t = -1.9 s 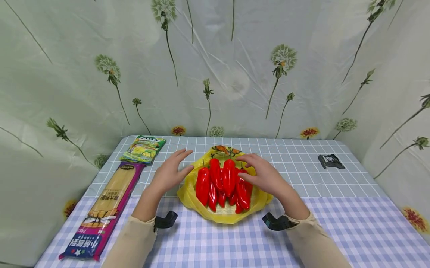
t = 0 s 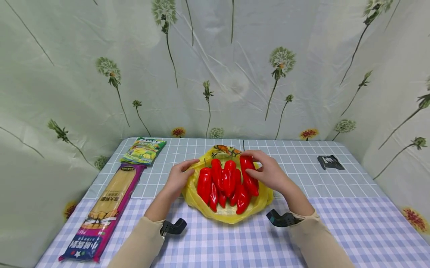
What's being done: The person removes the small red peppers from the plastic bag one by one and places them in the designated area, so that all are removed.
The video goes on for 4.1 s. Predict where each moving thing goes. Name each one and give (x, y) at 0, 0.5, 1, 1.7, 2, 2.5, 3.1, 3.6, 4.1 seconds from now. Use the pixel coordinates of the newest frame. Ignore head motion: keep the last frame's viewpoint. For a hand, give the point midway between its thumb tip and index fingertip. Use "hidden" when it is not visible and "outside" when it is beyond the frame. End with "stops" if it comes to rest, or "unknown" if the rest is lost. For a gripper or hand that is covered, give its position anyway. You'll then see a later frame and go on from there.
small red pepper: (249, 174) (267, 163) (277, 164) (280, 170) stops
right hand: (242, 164) (262, 152) (272, 153) (277, 160) (275, 161) (274, 153) (238, 154) (225, 166) (222, 168)

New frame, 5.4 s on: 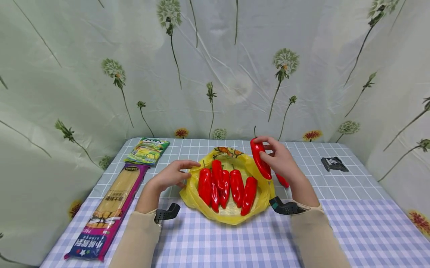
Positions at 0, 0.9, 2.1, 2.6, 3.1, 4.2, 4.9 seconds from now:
small red pepper: (261, 159) (292, 161) (295, 170) stops
right hand: (255, 149) (288, 149) (292, 158) (287, 141) (255, 144) (214, 172) (212, 176)

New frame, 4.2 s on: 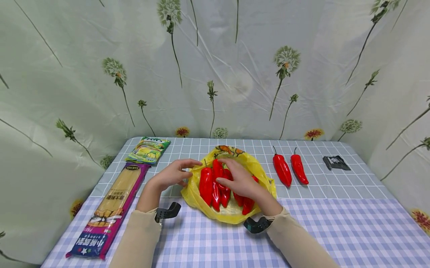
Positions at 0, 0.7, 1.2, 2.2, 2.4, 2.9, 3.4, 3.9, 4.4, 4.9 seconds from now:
small red pepper: (218, 172) (219, 171) (220, 173) (232, 169) (235, 169) (246, 159) (267, 148) (293, 143) (308, 151) (311, 160)
right hand: (215, 170) (213, 175) (213, 175) (225, 169) (229, 168) (240, 159) (262, 142) (290, 136) (306, 142) (310, 151)

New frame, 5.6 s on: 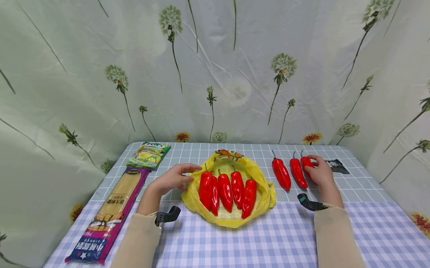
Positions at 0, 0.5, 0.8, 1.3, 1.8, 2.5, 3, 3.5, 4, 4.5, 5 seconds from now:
right hand: (308, 162) (309, 153) (299, 146) (277, 143) (257, 148) (224, 167) (211, 176) (205, 182) (204, 184) (205, 182) (206, 180)

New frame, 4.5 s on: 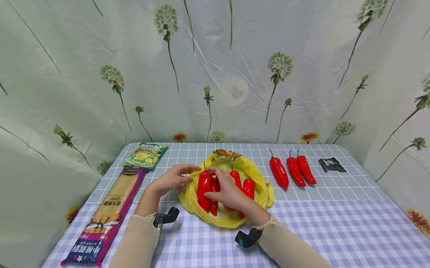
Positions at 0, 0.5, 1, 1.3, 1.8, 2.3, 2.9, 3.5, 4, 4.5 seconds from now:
small red pepper: (204, 189) (206, 191) (215, 181) (226, 170) (244, 159) (266, 152) (288, 149) (299, 151) (307, 155) (312, 161)
right hand: (203, 183) (204, 180) (212, 168) (224, 158) (243, 146) (265, 136) (286, 137) (298, 137) (306, 142) (313, 153)

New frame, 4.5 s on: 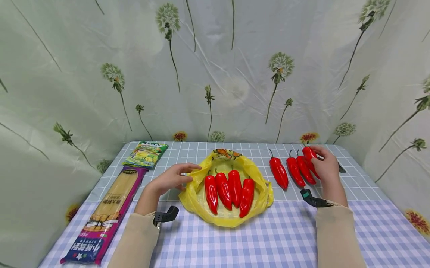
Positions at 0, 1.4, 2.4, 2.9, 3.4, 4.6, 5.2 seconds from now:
small red pepper: (312, 162) (315, 168) (318, 170) stops
right hand: (313, 153) (314, 155) (271, 143) (243, 154) (225, 170) (215, 186) (215, 185)

